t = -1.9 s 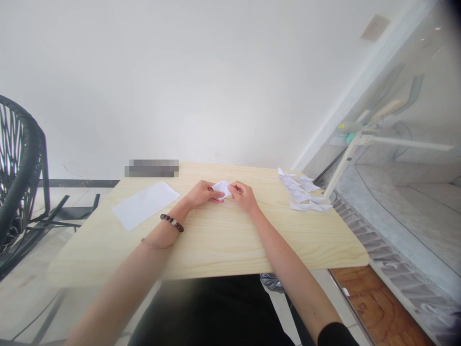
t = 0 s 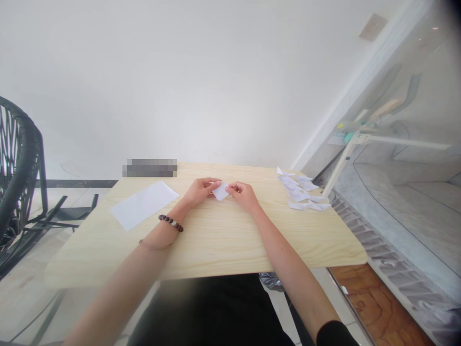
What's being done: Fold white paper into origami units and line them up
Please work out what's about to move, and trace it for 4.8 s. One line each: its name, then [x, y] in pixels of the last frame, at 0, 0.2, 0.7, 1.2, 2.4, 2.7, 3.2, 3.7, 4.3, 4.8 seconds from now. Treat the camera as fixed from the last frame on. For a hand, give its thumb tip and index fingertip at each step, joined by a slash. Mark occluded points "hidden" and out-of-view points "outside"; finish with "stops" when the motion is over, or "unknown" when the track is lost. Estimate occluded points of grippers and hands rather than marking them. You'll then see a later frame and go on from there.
left hand: [221, 185]/[223, 184] [222, 187]/[222, 190] [219, 188]/[220, 185] [221, 197]/[222, 188] [220, 193]/[224, 190] [219, 189]/[224, 184] [218, 189]/[222, 184] [220, 188]/[222, 188] stops

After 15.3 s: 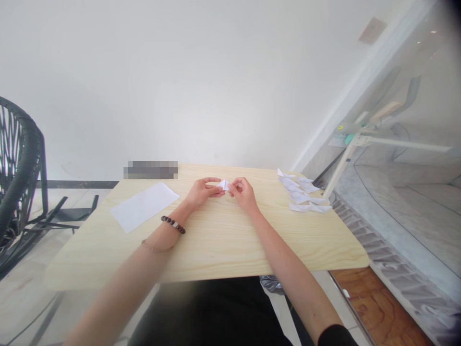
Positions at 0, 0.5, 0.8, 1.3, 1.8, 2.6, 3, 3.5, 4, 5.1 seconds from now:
small folded white paper: [224, 185] [220, 188] [222, 188] [223, 188] [219, 193] [221, 195] [218, 199] [225, 190] stops
left hand: [223, 189]/[222, 182] [224, 193]/[224, 191] [223, 192]/[223, 190] [222, 193]/[221, 194] [223, 191]/[223, 193] [222, 190]/[223, 195] [224, 193]/[222, 197] [223, 197]/[222, 199] stops
right hand: [230, 186]/[234, 186] [227, 189]/[227, 194] [228, 188]/[229, 195] [229, 189]/[232, 199] [227, 193]/[231, 202] [231, 192]/[232, 200] [227, 196]/[228, 203] [233, 189]/[233, 197] [231, 189]/[229, 194] [228, 194]/[231, 201]

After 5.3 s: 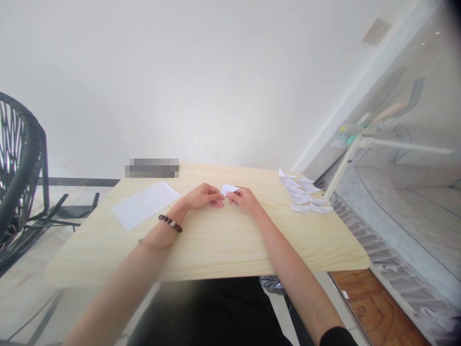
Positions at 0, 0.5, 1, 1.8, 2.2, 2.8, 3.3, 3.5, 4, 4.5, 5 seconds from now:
left hand: [224, 198]/[224, 203] [224, 191]/[224, 192] [224, 192]/[222, 193] [222, 191]/[225, 185] [224, 187]/[226, 196] [224, 188]/[226, 192] [222, 188]/[224, 189] [223, 189]/[224, 189] [224, 189]/[227, 188] [223, 189]/[223, 189] [225, 195]/[225, 192]
right hand: [228, 195]/[230, 202] [229, 196]/[229, 199] [230, 195]/[228, 198] [229, 193]/[231, 198] [225, 193]/[230, 196] [227, 192]/[229, 196] [230, 190]/[229, 195] stops

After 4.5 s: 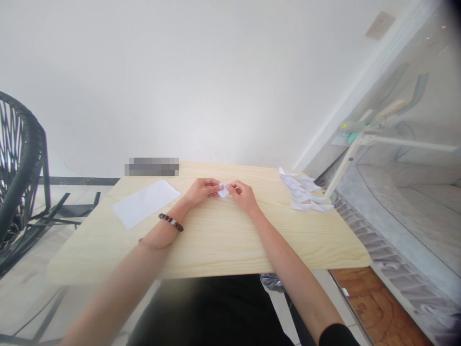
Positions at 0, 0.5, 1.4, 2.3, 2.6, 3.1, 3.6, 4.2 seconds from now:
right hand: [229, 187]/[228, 192] [231, 185]/[229, 189] [225, 190]/[226, 194] [222, 196]/[226, 202] [221, 196]/[224, 203] [222, 193]/[224, 201] [223, 194]/[225, 199] [223, 191]/[225, 197]

